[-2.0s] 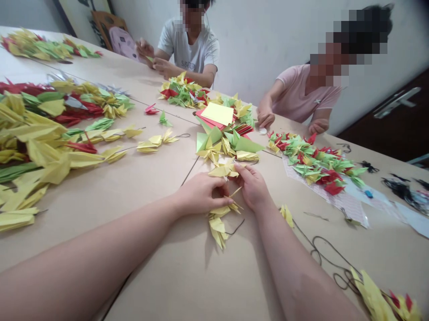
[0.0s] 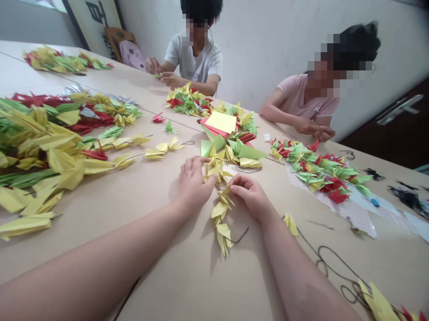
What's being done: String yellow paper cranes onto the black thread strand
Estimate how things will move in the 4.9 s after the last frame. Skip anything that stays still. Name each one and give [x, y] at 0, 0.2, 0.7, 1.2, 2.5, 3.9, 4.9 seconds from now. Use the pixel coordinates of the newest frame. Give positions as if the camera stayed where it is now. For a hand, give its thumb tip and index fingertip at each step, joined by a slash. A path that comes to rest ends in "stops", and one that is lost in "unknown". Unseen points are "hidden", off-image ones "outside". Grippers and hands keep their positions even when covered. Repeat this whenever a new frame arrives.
strand of yellow paper cranes: [223, 202] [223, 197] [227, 201] [225, 202] [224, 203] [223, 194] [228, 195]
left hand: [212, 173]/[210, 163] [213, 169]/[210, 165] [230, 191]/[222, 202] [225, 178]/[222, 192] [230, 183]/[220, 196] [221, 179]/[216, 182] [228, 177]/[224, 187]

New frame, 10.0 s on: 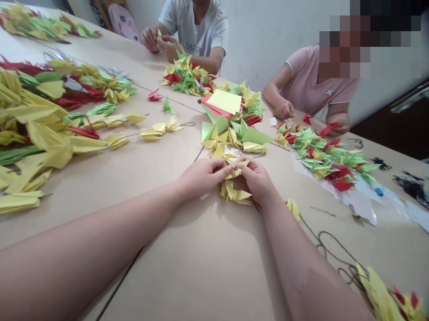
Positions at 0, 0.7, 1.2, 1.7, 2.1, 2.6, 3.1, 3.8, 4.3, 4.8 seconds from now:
strand of yellow paper cranes: [231, 182] [232, 183] [232, 182] [232, 181] [231, 181] [231, 177] [230, 176] [230, 179] [227, 169] [225, 168]
left hand: [233, 168]/[224, 180] [233, 169]/[222, 180] [233, 164]/[224, 176] [234, 163]/[227, 174] [233, 163]/[225, 172] [234, 163]/[227, 170] [231, 165]/[228, 170] [234, 169]/[233, 171] [225, 153]/[222, 166] [221, 153]/[218, 167]
right hand: [233, 165]/[237, 169] [233, 164]/[238, 168] [235, 162]/[239, 167] [236, 163]/[239, 167] [235, 161]/[241, 168] [236, 163]/[239, 164] [236, 164]/[244, 167] [235, 162]/[238, 167] [226, 173]/[237, 173] [225, 179]/[230, 173]

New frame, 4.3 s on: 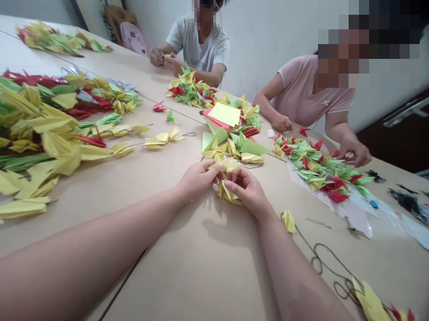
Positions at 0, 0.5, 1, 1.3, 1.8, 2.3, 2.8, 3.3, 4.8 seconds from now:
strand of yellow paper cranes: [227, 180] [225, 179] [228, 175] [227, 171] [236, 191] [241, 187] [231, 188] [229, 188] [226, 188]
left hand: [224, 165]/[222, 177] [221, 164]/[218, 178] [221, 163]/[219, 176] [198, 147]/[205, 156] [208, 153]/[215, 165] [237, 194]/[235, 180] [223, 177]/[230, 182] [237, 183]/[225, 183] [224, 173]/[222, 183]
right hand: [225, 183]/[235, 184] [224, 189]/[229, 184] [235, 182]/[239, 179] [241, 179]/[244, 175] [272, 189]/[264, 189] [250, 173]/[254, 174] [241, 174]/[244, 171] [233, 173]/[236, 172] [233, 174]/[237, 172]

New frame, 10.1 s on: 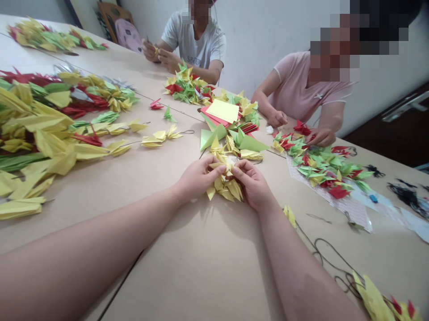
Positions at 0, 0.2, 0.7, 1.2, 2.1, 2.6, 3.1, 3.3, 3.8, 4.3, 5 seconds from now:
left hand: [227, 167]/[221, 173] [227, 166]/[220, 172] [226, 166]/[219, 171] [226, 166]/[219, 171] [232, 180]/[227, 167] [227, 174]/[226, 170] [225, 173]/[224, 172] [224, 173]/[225, 171] [223, 173]/[224, 172] [229, 169]/[224, 173] [224, 167]/[219, 174]

